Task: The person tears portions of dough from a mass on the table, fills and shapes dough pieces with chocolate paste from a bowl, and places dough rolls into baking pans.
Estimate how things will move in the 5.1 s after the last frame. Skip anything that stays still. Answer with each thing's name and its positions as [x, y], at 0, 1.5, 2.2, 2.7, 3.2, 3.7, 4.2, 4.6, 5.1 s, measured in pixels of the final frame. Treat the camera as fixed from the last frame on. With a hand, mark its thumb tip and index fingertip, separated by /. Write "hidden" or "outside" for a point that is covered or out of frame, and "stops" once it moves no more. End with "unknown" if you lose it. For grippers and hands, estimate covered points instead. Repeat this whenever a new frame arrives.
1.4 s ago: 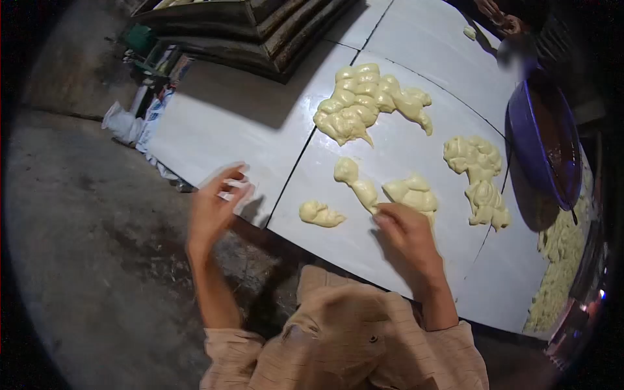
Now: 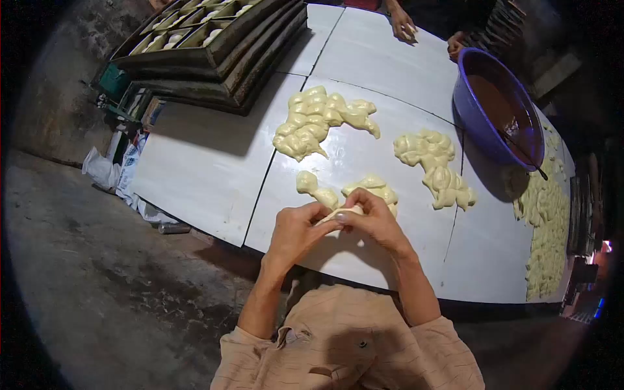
small dough piece: [341, 214] [381, 208] [499, 162] [492, 141] [507, 151] [445, 199] [429, 213] [431, 225] [427, 240]
left hand: [338, 224]/[330, 215] [382, 206]/[379, 200] [475, 219]/[470, 180] [444, 210]/[439, 196] [483, 188]/[478, 180] [441, 193]/[437, 191] [441, 195]/[437, 198] [437, 217]/[443, 212] [429, 226]/[421, 210]
right hand: [341, 215]/[344, 208] [390, 211]/[389, 196] [519, 162]/[514, 152] [496, 143]/[492, 140] [518, 133]/[515, 134] [454, 208]/[462, 190] [439, 223]/[438, 208] [443, 217]/[450, 214] [431, 241]/[434, 234]

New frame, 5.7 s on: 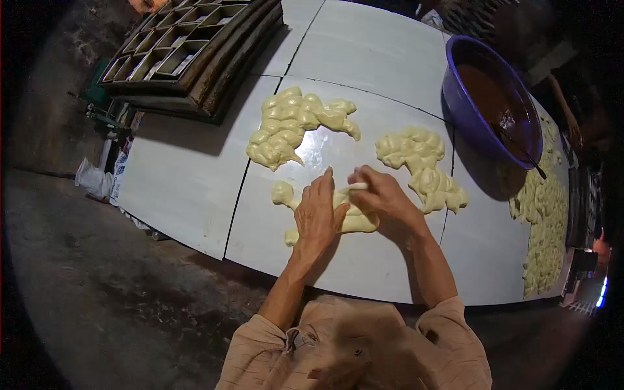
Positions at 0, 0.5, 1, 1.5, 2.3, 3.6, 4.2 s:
small dough piece: [355, 189] [372, 188] [413, 184] [454, 192] [480, 133] [428, 185] [433, 200]
left hand: [347, 206]/[329, 171] [374, 202]/[355, 168] [413, 200]/[404, 175] [475, 197]/[466, 169] [451, 191]/[445, 181] [438, 183]/[429, 170] [433, 199]/[434, 189]
right hand: [356, 194]/[360, 188] [373, 194]/[375, 188] [422, 183]/[423, 158] [461, 198]/[462, 189] [488, 134]/[485, 133] [437, 185]/[438, 177] [445, 204]/[448, 195]

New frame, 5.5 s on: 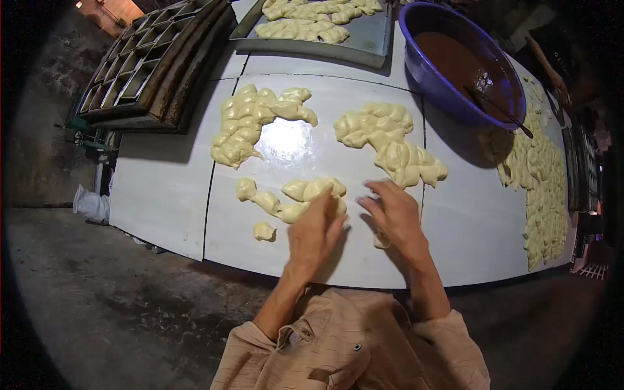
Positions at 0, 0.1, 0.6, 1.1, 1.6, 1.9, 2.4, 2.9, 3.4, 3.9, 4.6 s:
small dough piece: [332, 188] [333, 188] [355, 180] [429, 166] [445, 182] [468, 158] [457, 101] [453, 134] [392, 167] [387, 182] [397, 201]
left hand: [348, 225]/[330, 187] [337, 207]/[316, 165] [343, 207]/[335, 188] [355, 208]/[340, 172] [452, 189]/[431, 147] [482, 173]/[464, 123] [420, 166]/[414, 154] [446, 135]/[452, 135] [394, 164]/[387, 156] [391, 168]/[392, 166] [402, 197]/[401, 193]
right hand: [365, 201]/[369, 189] [341, 194]/[345, 177] [351, 183]/[347, 174] [445, 173]/[439, 153] [442, 186]/[448, 175] [492, 145]/[487, 138] [459, 100]/[456, 98] [469, 113]/[462, 113] [395, 172]/[397, 163] [398, 194]/[394, 179] [404, 198]/[410, 193]

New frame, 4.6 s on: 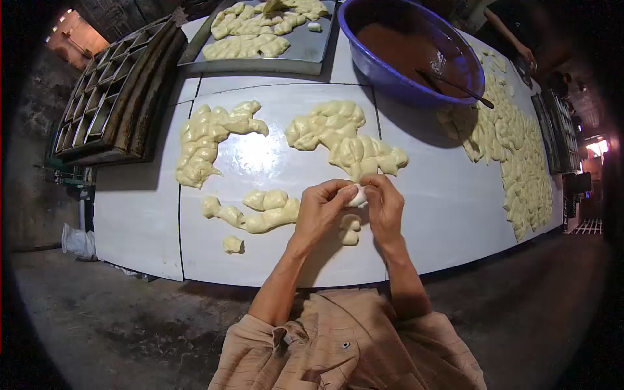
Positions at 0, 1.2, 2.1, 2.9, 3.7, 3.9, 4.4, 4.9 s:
small dough piece: [356, 196] [354, 209] stops
small dough piece: [276, 200] [358, 190] [419, 126] [438, 78] [366, 176] [357, 190] [377, 201] [376, 233]
left hand: [355, 191]/[356, 188] [287, 216]/[287, 192] [437, 157]/[398, 105] [411, 142]/[405, 136] [368, 176]/[362, 167] [359, 170]/[360, 166] [376, 197]/[378, 191] [364, 214]/[356, 196]
right hand: [356, 192]/[363, 185] [365, 193]/[360, 172] [441, 105]/[433, 101] [438, 56]/[435, 63] [364, 182]/[364, 174] [361, 202]/[361, 185] [386, 192]/[389, 192] [381, 240]/[386, 226]

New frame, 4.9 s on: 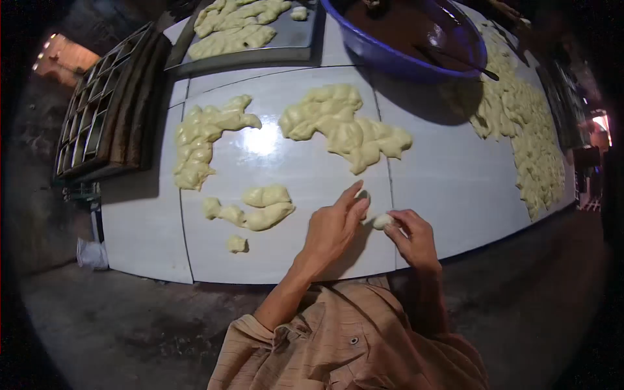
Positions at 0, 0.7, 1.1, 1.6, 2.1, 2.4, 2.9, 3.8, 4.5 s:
small dough piece: [275, 195] [285, 190] [342, 154] [375, 153] [425, 47] [401, 64] [403, 92] [370, 152] [379, 165]
left hand: [366, 204]/[357, 185] [275, 220]/[256, 190] [286, 214]/[266, 185] [371, 156]/[347, 119] [395, 133]/[375, 103] [374, 145]/[368, 132] [391, 90]/[404, 92] [369, 138]/[367, 132] [388, 168]/[383, 159]
right hand: [388, 229]/[392, 214] [279, 184]/[284, 180] [353, 144]/[338, 133] [373, 160]/[383, 147] [428, 28]/[424, 32] [401, 63]/[402, 63] [408, 58]/[402, 64] [373, 166]/[372, 144] [382, 149]/[385, 149]

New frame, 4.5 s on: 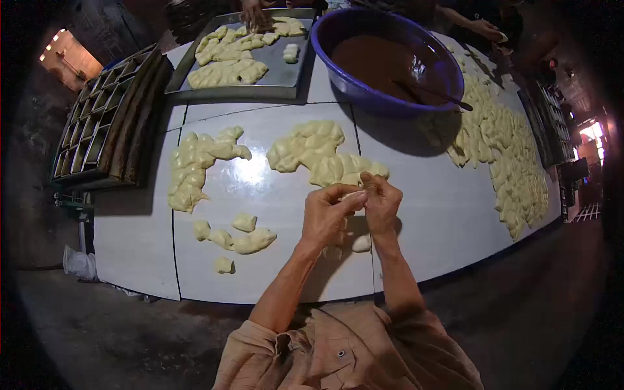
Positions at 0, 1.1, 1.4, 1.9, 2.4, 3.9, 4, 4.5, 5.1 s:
small dough piece: [357, 196] [360, 245] stops
small dough piece: [261, 238] [261, 238] [256, 235] [323, 215] [355, 204] [387, 148] [379, 160] [360, 187] [362, 195]
left hand: [362, 198]/[359, 190] [244, 254]/[237, 245] [250, 253]/[240, 229] [275, 254]/[254, 221] [350, 216]/[330, 182] [375, 146]/[384, 148] [364, 157]/[367, 156] [358, 166]/[359, 166] [365, 201]/[366, 188]
right hand: [358, 181]/[361, 181] [346, 255]/[352, 229] [254, 249]/[254, 229] [325, 221]/[322, 196] [360, 210]/[364, 190] [401, 125]/[399, 127] [392, 153]/[390, 143] [359, 179]/[356, 178] [366, 206]/[364, 197]

